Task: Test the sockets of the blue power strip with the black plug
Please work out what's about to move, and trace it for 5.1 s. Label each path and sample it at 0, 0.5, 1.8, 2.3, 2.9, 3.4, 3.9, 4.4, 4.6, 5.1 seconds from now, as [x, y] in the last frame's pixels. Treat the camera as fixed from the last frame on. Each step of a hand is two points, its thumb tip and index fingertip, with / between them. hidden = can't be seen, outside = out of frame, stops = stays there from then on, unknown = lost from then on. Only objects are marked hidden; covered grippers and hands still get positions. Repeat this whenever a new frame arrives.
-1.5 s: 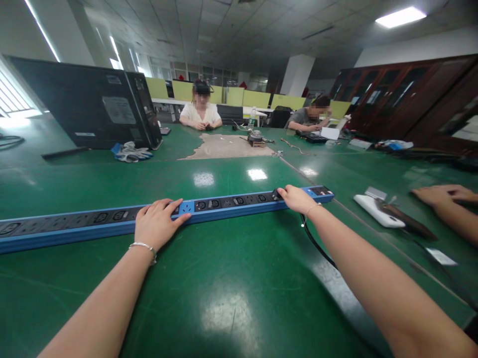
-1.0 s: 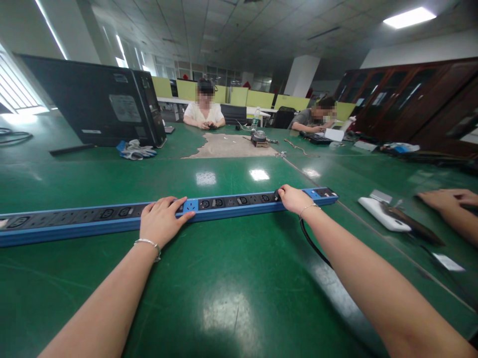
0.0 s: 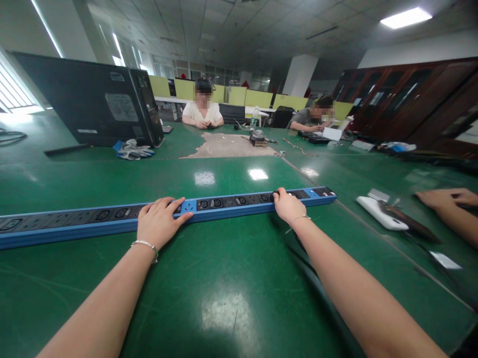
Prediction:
black plug with cord: [276, 195] [277, 195] [263, 192] [257, 193] [231, 196] [231, 197] [231, 200] stops
left hand: [190, 212]/[184, 199] [190, 212]/[184, 199] [190, 212]/[184, 199] [190, 212]/[184, 199] [191, 212]/[184, 199] [191, 212]/[185, 199] [191, 212]/[184, 199] [197, 214]/[196, 197] [218, 212]/[221, 195] [230, 203]/[236, 196]
right hand: [276, 193]/[278, 195] [275, 193]/[278, 195] [267, 187]/[265, 192] [259, 189]/[259, 194] [231, 192]/[235, 192] [230, 193]/[233, 193] [229, 197]/[232, 195] [248, 197]/[245, 194] [246, 203]/[243, 196] [246, 203]/[243, 196]

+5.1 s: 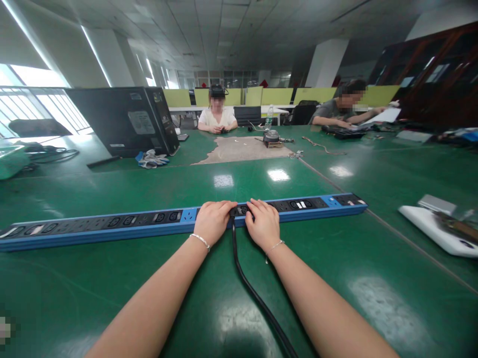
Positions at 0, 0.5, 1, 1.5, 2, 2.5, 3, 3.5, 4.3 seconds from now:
black plug with cord: [234, 212] [233, 213] [230, 212] [183, 204] [183, 212] [185, 217] [186, 216] [187, 214] [144, 196]
left hand: [230, 213]/[237, 206] [233, 213]/[236, 207] [236, 208]/[235, 201] [193, 205]/[191, 197] [188, 214]/[188, 206] [192, 217]/[190, 210] [192, 217]/[192, 209] [192, 217]/[193, 207] [149, 198]/[147, 186]
right hand: [248, 213]/[246, 205] [248, 213]/[244, 205] [248, 213]/[244, 204] [248, 213]/[243, 204] [248, 212]/[244, 204] [248, 212]/[243, 205] [248, 214]/[243, 206] [244, 220]/[238, 208] [246, 222]/[238, 206]

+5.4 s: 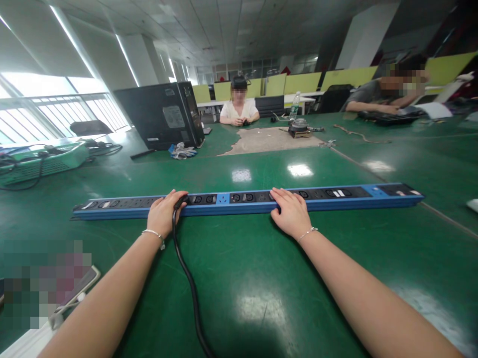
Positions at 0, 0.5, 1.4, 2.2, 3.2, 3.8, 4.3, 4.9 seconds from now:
black plug with cord: [181, 200] [181, 199] [168, 191] [219, 194] [222, 198] [217, 199] stops
left hand: [184, 202]/[187, 194] [186, 202]/[187, 195] [174, 194]/[174, 185] [223, 198]/[225, 188] [227, 204]/[226, 191] [216, 202]/[217, 194] stops
right hand: [277, 208]/[269, 193] [276, 207]/[269, 193] [276, 208]/[269, 192] [276, 207]/[269, 192] [273, 207]/[268, 192] [216, 200]/[213, 193] [218, 200]/[214, 193] [217, 198]/[217, 190]

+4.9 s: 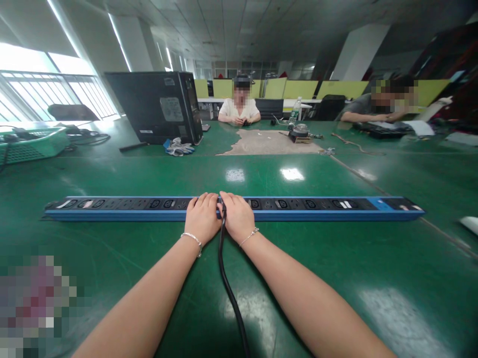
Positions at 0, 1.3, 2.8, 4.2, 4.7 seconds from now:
black plug with cord: [221, 203] [270, 199] [270, 203] [328, 200] [330, 198]
left hand: [219, 208]/[220, 197] [232, 217]/[221, 197] stops
right hand: [220, 204]/[220, 194] [265, 200]/[262, 190] [265, 204]/[264, 196] [329, 199]/[324, 192] [329, 199]/[325, 191]

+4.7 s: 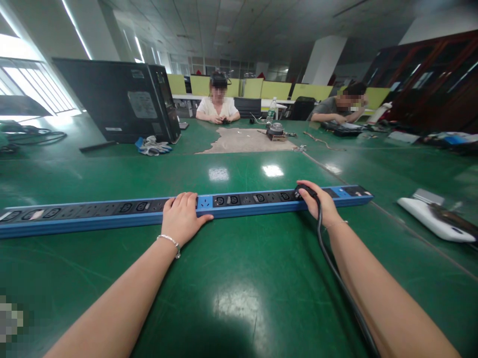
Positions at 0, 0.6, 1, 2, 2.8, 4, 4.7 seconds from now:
black plug with cord: [302, 190] [301, 194] [300, 194] [302, 193] [344, 190] [335, 190] [336, 191]
right hand: [301, 191]/[298, 184] [297, 197]/[293, 189] [297, 197]/[294, 188] [297, 193]/[294, 187] [344, 187]/[345, 186] [331, 191]/[327, 186] [332, 192]/[330, 185]

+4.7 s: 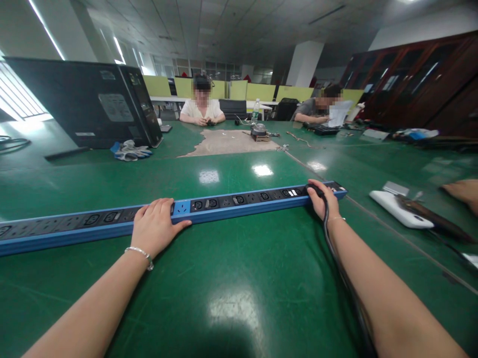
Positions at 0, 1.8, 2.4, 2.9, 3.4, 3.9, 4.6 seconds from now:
black plug with cord: [314, 188] [323, 185] [323, 187] [326, 183] [314, 186] stops
right hand: [310, 189]/[308, 183] [321, 188]/[319, 183] [321, 188]/[320, 183] [330, 184]/[327, 181] [315, 185]/[313, 183] [310, 189]/[307, 185] [311, 190]/[308, 185]

